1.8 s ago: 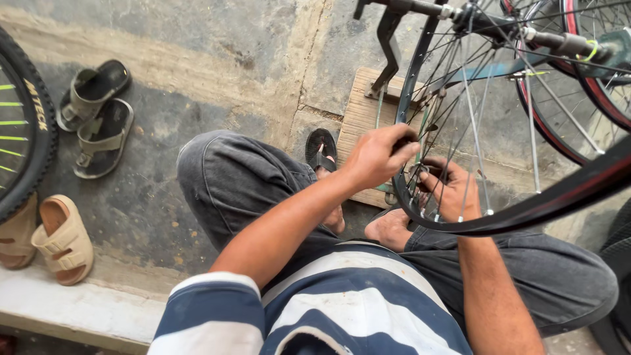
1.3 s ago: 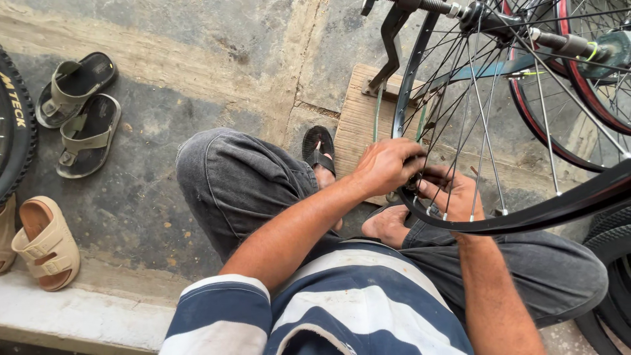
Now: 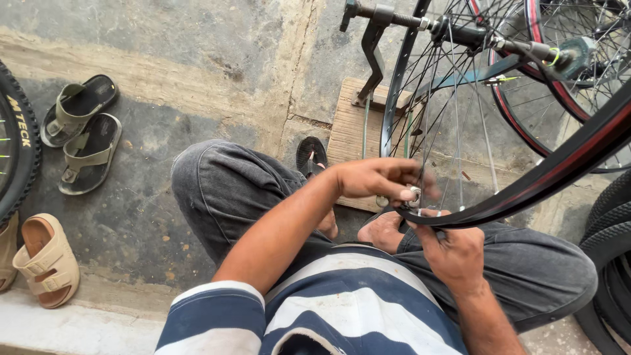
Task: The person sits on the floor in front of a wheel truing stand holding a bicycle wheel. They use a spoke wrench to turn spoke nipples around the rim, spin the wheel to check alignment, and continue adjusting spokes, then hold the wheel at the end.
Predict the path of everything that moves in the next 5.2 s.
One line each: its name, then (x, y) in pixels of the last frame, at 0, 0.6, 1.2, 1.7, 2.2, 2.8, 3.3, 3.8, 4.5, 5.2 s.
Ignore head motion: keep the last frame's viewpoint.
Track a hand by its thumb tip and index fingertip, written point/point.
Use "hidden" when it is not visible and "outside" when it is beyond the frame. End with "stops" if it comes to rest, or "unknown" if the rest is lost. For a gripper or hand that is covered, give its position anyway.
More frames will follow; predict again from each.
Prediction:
black bicycle wheel with red rim strip: (488, 102) (549, 85) (527, 116) (511, 123) (556, 135) (537, 92) (478, 71) (519, 60) (570, 77) (556, 117)
small round metal spoke wrench: (412, 194) (452, 189) (427, 163) (431, 203) (469, 222) hidden hidden hidden hidden (464, 164)
left hand: (416, 197)/(430, 185) (466, 198)/(455, 185) (442, 178)/(435, 166) (433, 213)/(442, 195) (467, 223)/(482, 215) (490, 209)/(504, 200) (482, 170)/(481, 162) (508, 191)/(522, 174) (475, 144)/(454, 123) (467, 164)/(450, 128)
right hand: (416, 222)/(422, 214) (455, 218)/(457, 210) (460, 239)/(467, 229) (470, 246)/(479, 238) (514, 254)/(521, 250) unknown

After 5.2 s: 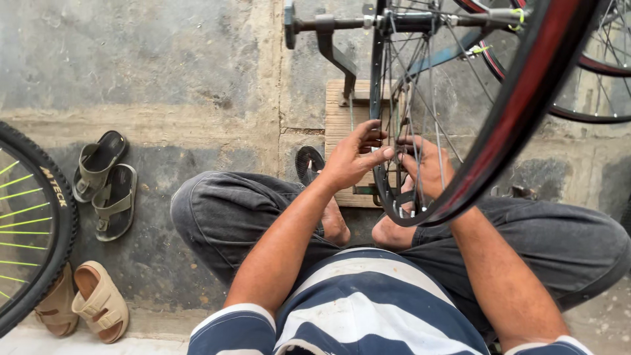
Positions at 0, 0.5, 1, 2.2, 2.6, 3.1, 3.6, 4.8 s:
black bicycle wheel with red rim strip: (463, 94) (462, 100) (462, 101) (466, 101) (461, 97) (464, 101) (451, 102) (458, 101)
small round metal spoke wrench: (402, 150) (400, 155) hidden (423, 163) (426, 161) (423, 162) (399, 171) (394, 172)
left hand: (390, 153)/(378, 122) (393, 160)/(382, 132) (393, 158)/(381, 133) (425, 231)/(418, 208) (386, 219)/(388, 205) (398, 227)/(397, 212) (390, 149)/(384, 137) (389, 158)/(387, 152)
right hand: (402, 156)/(400, 142) (386, 159)/(385, 149) (383, 166)/(396, 156) (422, 161)/(424, 147) (426, 162)/(427, 149) (425, 163)/(427, 148) (403, 175)/(399, 164) (385, 178)/(386, 169)

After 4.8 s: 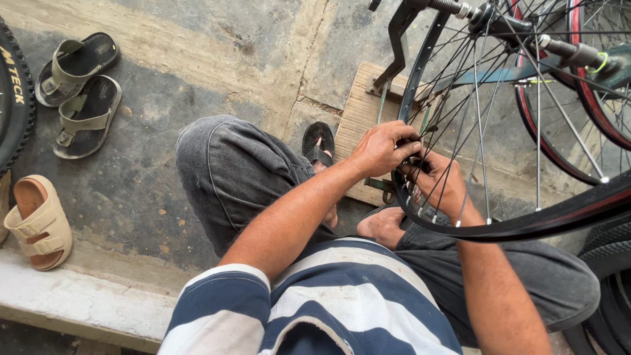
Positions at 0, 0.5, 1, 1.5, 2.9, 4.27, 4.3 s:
left hand: (418, 146)/(416, 140) (425, 153)/(419, 116) (429, 161)/(418, 116) (427, 161)/(418, 116) (415, 176)/(403, 157) (416, 152)/(411, 120) (416, 153)/(411, 120)
right hand: (404, 167)/(406, 158) (417, 160)/(416, 153) (411, 176)/(408, 170) (418, 174)/(420, 164) (415, 169)/(414, 160) (404, 157)/(407, 158) (404, 158)/(408, 158)

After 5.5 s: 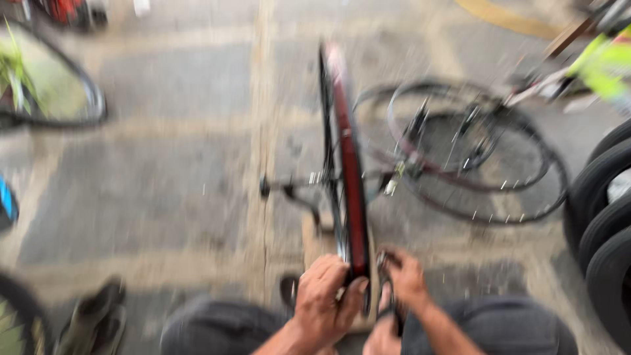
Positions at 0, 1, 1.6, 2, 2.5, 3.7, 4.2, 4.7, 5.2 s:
black bicycle wheel with red rim strip: (345, 173) (378, 219) (377, 214) (387, 211) (387, 208) (370, 213) (387, 208) (390, 213) (384, 216)
small round metal spoke wrench: (384, 259) (375, 266) (368, 285) (364, 286) hidden (362, 298) (359, 296) (358, 281) (355, 291)
left hand: (365, 284)/(356, 282) (352, 334)/(348, 314) (343, 263)/(342, 255) (360, 279)/(359, 263) (368, 286)/(358, 273) (364, 313)/(373, 296) (348, 267)/(349, 258) (354, 273)/(354, 266) (358, 296)/(365, 283)
right hand: (385, 260)/(381, 251) (382, 265)/(376, 253) (370, 285)/(366, 272) (364, 288)/(364, 277) (361, 314)/(365, 302) (384, 325)/(382, 312) (364, 303)/(360, 284) (356, 289)/(359, 273) (368, 306)/(368, 295)

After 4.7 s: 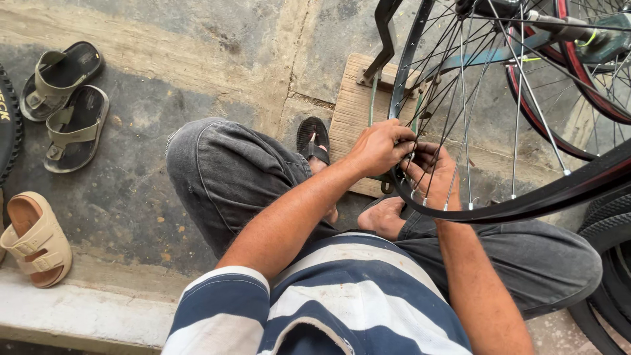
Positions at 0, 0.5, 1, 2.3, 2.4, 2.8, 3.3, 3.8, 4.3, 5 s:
black bicycle wheel with red rim strip: (503, 94) (502, 96) (505, 89) (500, 87) (497, 84) (501, 81) (499, 85) (501, 85) (503, 91) (486, 101)
small round metal spoke wrench: (410, 156) (410, 167) (412, 171) (414, 173) (414, 171) (412, 170) (408, 157) (406, 155) (413, 150) (407, 144)
left hand: (412, 146)/(412, 139) (414, 175)/(425, 163) (421, 175)/(411, 157) (414, 189)/(415, 161) (413, 178)/(413, 151) (419, 132)/(419, 123) (418, 141)/(422, 126) (417, 140)/(419, 124) (414, 139)/(417, 122) (409, 140)/(411, 125)
right hand: (404, 163)/(413, 147) (418, 187)/(419, 175) (409, 203)/(413, 191) (426, 183)/(426, 169) (419, 177)/(418, 162) (413, 177)/(416, 161) (406, 161)/(405, 146) (401, 157)/(400, 139) (397, 149)/(404, 142) (393, 156)/(393, 146)

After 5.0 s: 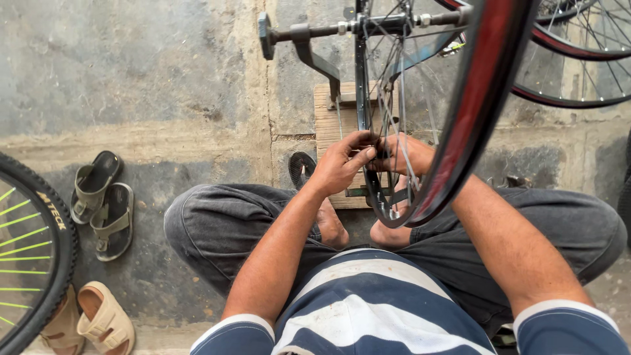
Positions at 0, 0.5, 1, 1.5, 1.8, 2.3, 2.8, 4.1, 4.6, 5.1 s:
black bicycle wheel with red rim strip: (434, 94) (435, 99) (442, 94) (444, 95) (446, 95) (446, 96) (449, 96) (444, 84) (442, 88) (442, 92)
small round metal spoke wrench: (381, 153) (398, 148) (410, 169) (406, 169) (401, 172) (402, 175) (401, 176) (385, 160) (382, 165) (382, 177)
left hand: (372, 152)/(374, 137) (371, 160)/(375, 152) (382, 218)/(380, 203) (382, 218)/(378, 205) (383, 218)/(379, 205) (381, 217)/(381, 202) (390, 226)/(388, 209) (384, 147)/(374, 120) (386, 155)/(375, 125) (386, 161)/(380, 130)
right hand: (370, 168)/(370, 158) (395, 148)/(396, 132) (415, 165)/(410, 162) (404, 164)/(400, 166) (401, 167)/(396, 170) (401, 165)/(402, 177) (402, 164)/(401, 174) (383, 163)/(381, 157) (372, 169)/(373, 150) (380, 185)/(376, 168)

